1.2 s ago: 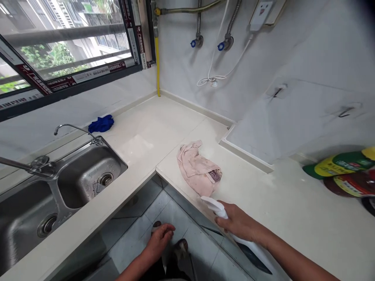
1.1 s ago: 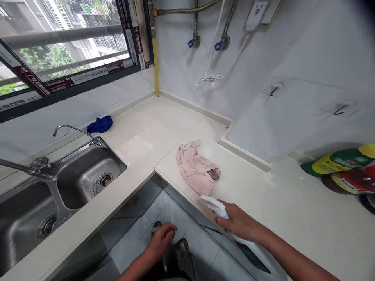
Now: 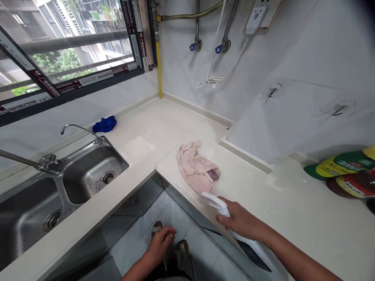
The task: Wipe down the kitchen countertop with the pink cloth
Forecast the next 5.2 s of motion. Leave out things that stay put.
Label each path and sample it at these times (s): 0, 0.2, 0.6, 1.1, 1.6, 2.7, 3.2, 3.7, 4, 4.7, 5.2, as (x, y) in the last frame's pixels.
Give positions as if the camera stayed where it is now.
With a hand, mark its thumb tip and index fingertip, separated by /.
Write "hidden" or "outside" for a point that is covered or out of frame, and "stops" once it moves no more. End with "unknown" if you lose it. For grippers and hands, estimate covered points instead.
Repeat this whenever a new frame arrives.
pink cloth: (197, 169) (197, 169) (197, 169) (197, 169) (197, 169) (197, 169) (190, 164) (192, 161) (192, 161) (195, 160) (197, 160)
white spray bottle: (249, 243) (269, 260) outside outside outside (162, 143) (165, 113) (184, 102) (204, 108) (211, 110) (211, 110)
left hand: (174, 236)/(176, 237) (181, 235)/(183, 236) (196, 234)/(198, 235) (202, 237)/(201, 239) (208, 237)/(207, 239) (167, 160)/(162, 148) (171, 125)/(163, 118) (187, 115)/(183, 110) (203, 121)/(200, 113) (194, 156)/(198, 148) (185, 150)/(186, 147)
right hand: (219, 218)/(212, 210) (238, 234)/(228, 223) (252, 253)/(244, 244) outside/(262, 257) outside/(283, 276) (183, 161)/(183, 154) (195, 169)/(195, 162) (197, 170)/(196, 161) (198, 170)/(196, 161) (201, 164)/(206, 154) (213, 162)/(215, 162)

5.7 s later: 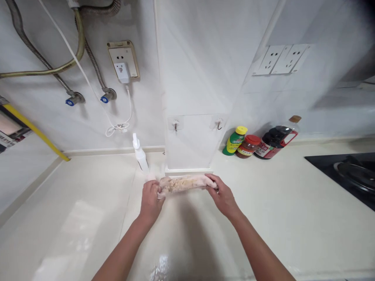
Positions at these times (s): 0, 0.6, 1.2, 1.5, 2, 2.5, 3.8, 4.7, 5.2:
pink cloth: (185, 184) (174, 201) (206, 188) (252, 192) (169, 225) (275, 203) (182, 192) (233, 202) (168, 214)
left hand: (160, 196)/(161, 194) (132, 229)/(128, 220) (133, 227)/(128, 220) (133, 228)/(128, 220) (134, 226)/(128, 218) (135, 224)/(128, 217) (135, 229)/(129, 221) (131, 229)/(129, 221) (131, 229)/(127, 221)
right hand: (208, 188)/(205, 178) (157, 216)/(162, 193) (196, 194)/(195, 184) (233, 187)/(238, 179) (157, 253)/(154, 231) (262, 204)/(262, 191) (170, 197)/(172, 186) (222, 210)/(222, 197) (158, 228)/(156, 211)

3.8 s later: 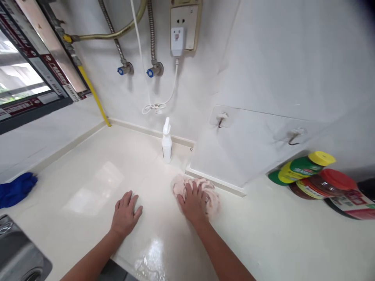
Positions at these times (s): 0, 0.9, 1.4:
pink cloth: (196, 196) (259, 241) (173, 210)
right hand: (181, 194)/(188, 184) (239, 241)/(244, 225) (159, 219)/(163, 201)

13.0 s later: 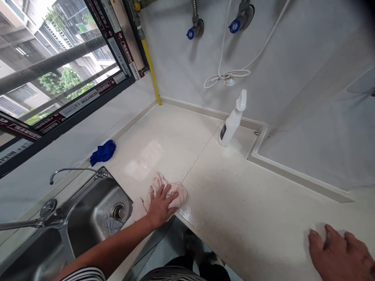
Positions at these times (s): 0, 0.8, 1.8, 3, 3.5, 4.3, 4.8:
pink cloth: (163, 197) (153, 207) (164, 209) (160, 188) (195, 145) (251, 187) (154, 187)
left hand: (174, 208)/(177, 194) (169, 216)/(169, 206) (183, 220)/(182, 212) (172, 194)/(172, 184) (213, 143)/(208, 136) (283, 213)/(278, 197) (168, 185)/(166, 175)

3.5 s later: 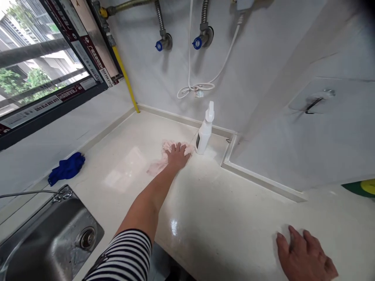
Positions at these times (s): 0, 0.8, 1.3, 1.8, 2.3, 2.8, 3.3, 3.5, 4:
pink cloth: (172, 155) (225, 196) (127, 206) (141, 240) (146, 225) (119, 210) (129, 229) (135, 233) (126, 222)
left hand: (190, 153)/(185, 146) (254, 221)/(250, 204) (143, 202)/(142, 191) (159, 229)/(152, 220) (156, 226)/(151, 215) (128, 206)/(128, 195) (155, 243)/(160, 237) (162, 251)/(170, 247) (143, 231)/(149, 228)

